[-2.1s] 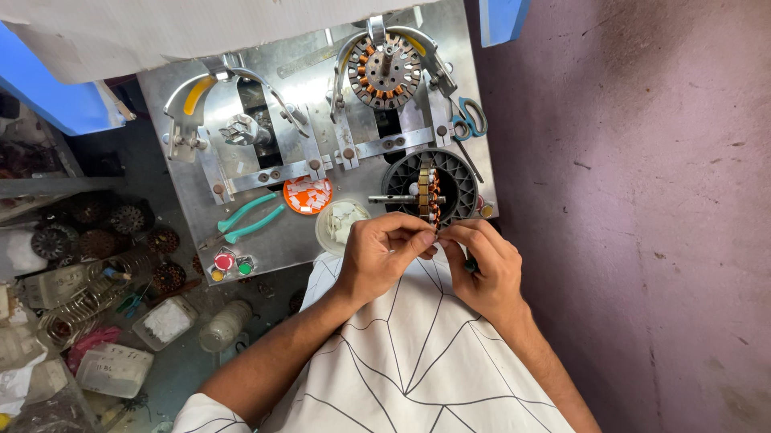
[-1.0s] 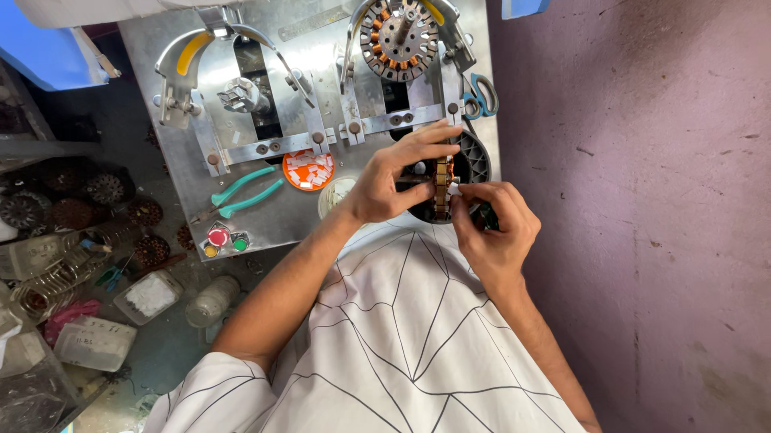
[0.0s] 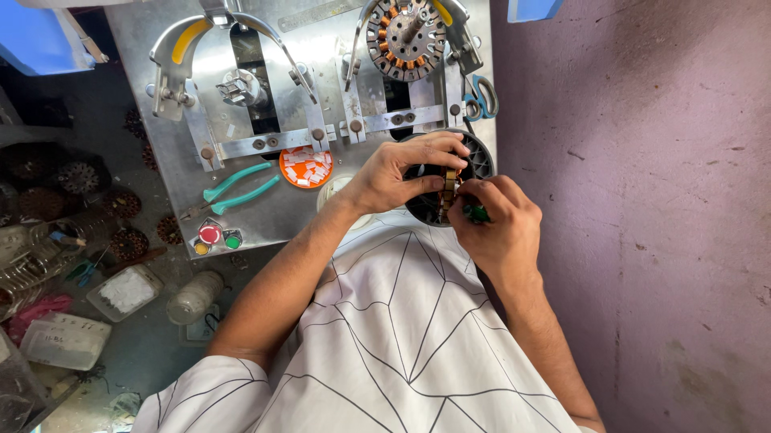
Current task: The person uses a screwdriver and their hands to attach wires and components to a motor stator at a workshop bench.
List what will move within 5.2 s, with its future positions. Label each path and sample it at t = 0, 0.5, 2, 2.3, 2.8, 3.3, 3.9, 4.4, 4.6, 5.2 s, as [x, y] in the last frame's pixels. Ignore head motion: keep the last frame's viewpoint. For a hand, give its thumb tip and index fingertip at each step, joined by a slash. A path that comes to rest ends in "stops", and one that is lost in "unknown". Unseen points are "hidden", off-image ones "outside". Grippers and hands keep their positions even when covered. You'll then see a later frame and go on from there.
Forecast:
copper-wound motor stator with shaft: [451, 190] [448, 194] [451, 191] [450, 191] [453, 189] [436, 150] stops
green-handled screwdriver: [477, 213] [501, 178] [495, 198] [508, 164] [525, 147] [586, 209] [601, 212] [563, 162] [548, 142] [459, 200]
small white insulation piece: hidden hidden hidden hidden hidden hidden hidden [483, 151] [465, 158] [420, 174]
left hand: [444, 188]/[462, 165] [444, 194]/[463, 162] [441, 194]/[464, 158] [444, 186]/[463, 158] [449, 185]/[465, 156] [399, 178]/[388, 178] [408, 182]/[411, 181] [461, 167]/[453, 155] [464, 154]/[459, 142] [410, 176]/[414, 169]
right hand: [460, 197]/[463, 184] [462, 190]/[469, 181] [473, 195]/[518, 182] [481, 162]/[553, 123] [494, 158]/[546, 100] [554, 189]/[629, 201] [577, 181]/[598, 164] [493, 154]/[503, 157] [503, 131]/[517, 123] [429, 182]/[430, 172]

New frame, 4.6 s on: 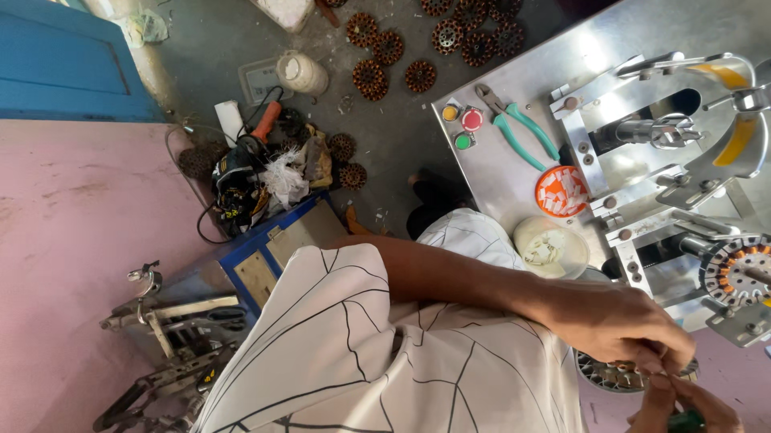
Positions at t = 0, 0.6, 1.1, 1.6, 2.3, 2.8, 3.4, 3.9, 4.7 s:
copper-wound motor stator with shaft: [636, 343] [636, 343] [636, 343] [636, 343] [636, 343] [636, 343] [606, 339] stops
green-handled screwdriver: [684, 420] [616, 395] [628, 408] [609, 410] [602, 412] [608, 400] [598, 388] [600, 380] [603, 368]
small white insulation piece: [644, 371] [612, 345] [629, 359] [606, 367] [599, 363] [613, 355] [612, 351] [608, 348] hidden
left hand: [661, 378]/[664, 366] [608, 339]/[610, 336] [631, 351]/[631, 350] [600, 363]/[604, 357] [594, 356]/[602, 355] [600, 335]/[657, 338] [591, 328]/[641, 340] [590, 332]/[641, 339] [601, 329]/[637, 335]
right hand: [664, 373]/[673, 377] [607, 354]/[623, 355] [619, 364]/[635, 372] [612, 373]/[627, 378] [600, 369]/[614, 371] [607, 360]/[623, 364] [604, 355]/[618, 359] [601, 351]/[614, 359] [600, 349]/[614, 346]

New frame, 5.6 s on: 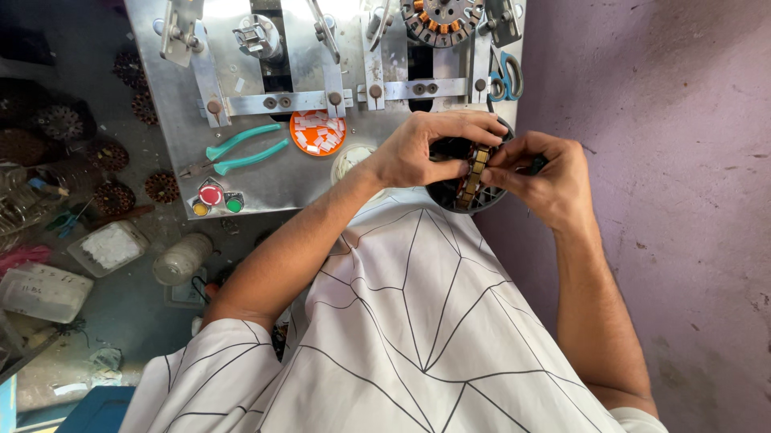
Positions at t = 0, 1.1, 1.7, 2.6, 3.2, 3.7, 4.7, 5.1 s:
copper-wound motor stator with shaft: [473, 176] [515, 150] [478, 210] [276, 276] [407, 131] [391, 159] [357, 184] [371, 256]
left hand: [465, 170]/[495, 145] [461, 155]/[469, 127] [425, 215]/[429, 219] [262, 283]/[259, 278] [394, 147]/[385, 143] [383, 173]/[372, 169] [359, 202]/[363, 202] [383, 254]/[392, 250]
right hand: [486, 176]/[496, 162] [552, 150]/[556, 144] [499, 239]/[483, 199] [474, 55]/[496, 44] [478, 37]/outside [481, 24]/outside [420, 190]/[419, 184] [390, 263]/[397, 274]

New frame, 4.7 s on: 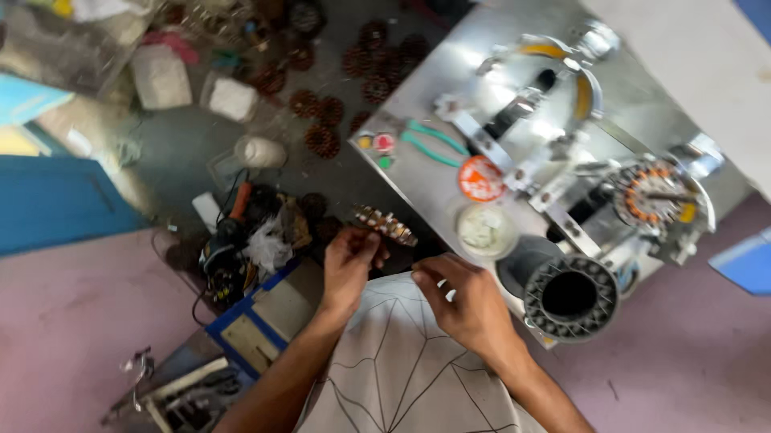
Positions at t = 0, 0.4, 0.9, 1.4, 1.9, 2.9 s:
copper-wound motor stator with shaft: [385, 226] [339, 270] [328, 228] [338, 176] [338, 176] hidden
left hand: [374, 237]/[376, 238] [346, 276]/[354, 279] [303, 355]/[297, 318] [276, 311]/[279, 273] [258, 230]/[255, 221] [219, 309]/[231, 292]
right hand: [424, 280]/[427, 274] [344, 288]/[340, 300] [337, 239]/[342, 246] [335, 208]/[337, 210] [325, 245]/[329, 244] [313, 296]/[312, 300]

